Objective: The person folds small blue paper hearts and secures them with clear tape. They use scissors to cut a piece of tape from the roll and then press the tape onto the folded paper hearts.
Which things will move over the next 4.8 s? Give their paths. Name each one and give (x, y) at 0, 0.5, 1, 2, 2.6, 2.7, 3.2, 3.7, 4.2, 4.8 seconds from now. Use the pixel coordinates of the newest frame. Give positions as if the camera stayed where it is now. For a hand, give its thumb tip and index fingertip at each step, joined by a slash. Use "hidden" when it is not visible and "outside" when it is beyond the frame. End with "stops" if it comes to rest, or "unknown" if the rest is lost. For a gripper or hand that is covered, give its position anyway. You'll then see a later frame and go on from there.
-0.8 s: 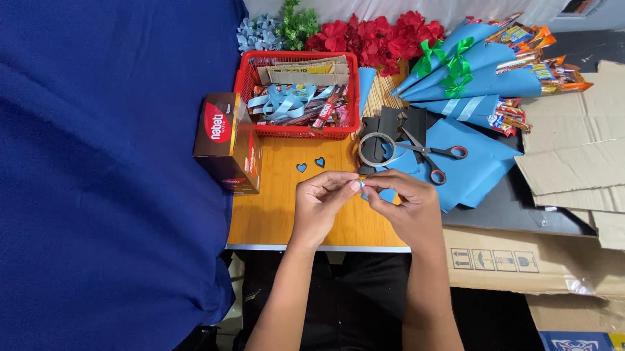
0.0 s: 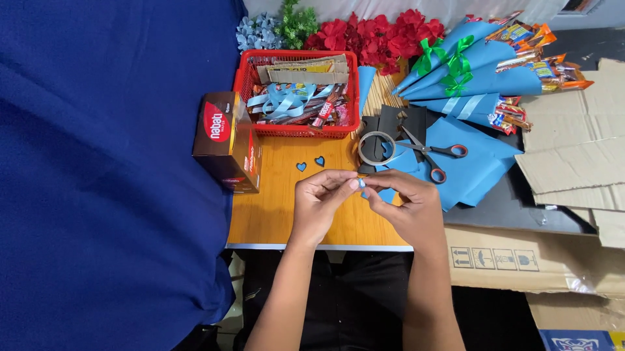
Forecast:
right hand: (365, 189)/(361, 180) (361, 183)/(359, 180) (363, 186)/(362, 183) (361, 187)/(360, 183) (368, 183)/(363, 180) (366, 183)/(364, 178) (359, 175)/(356, 173) (360, 173)/(357, 173) (365, 171)/(362, 172) (359, 178)/(356, 177)

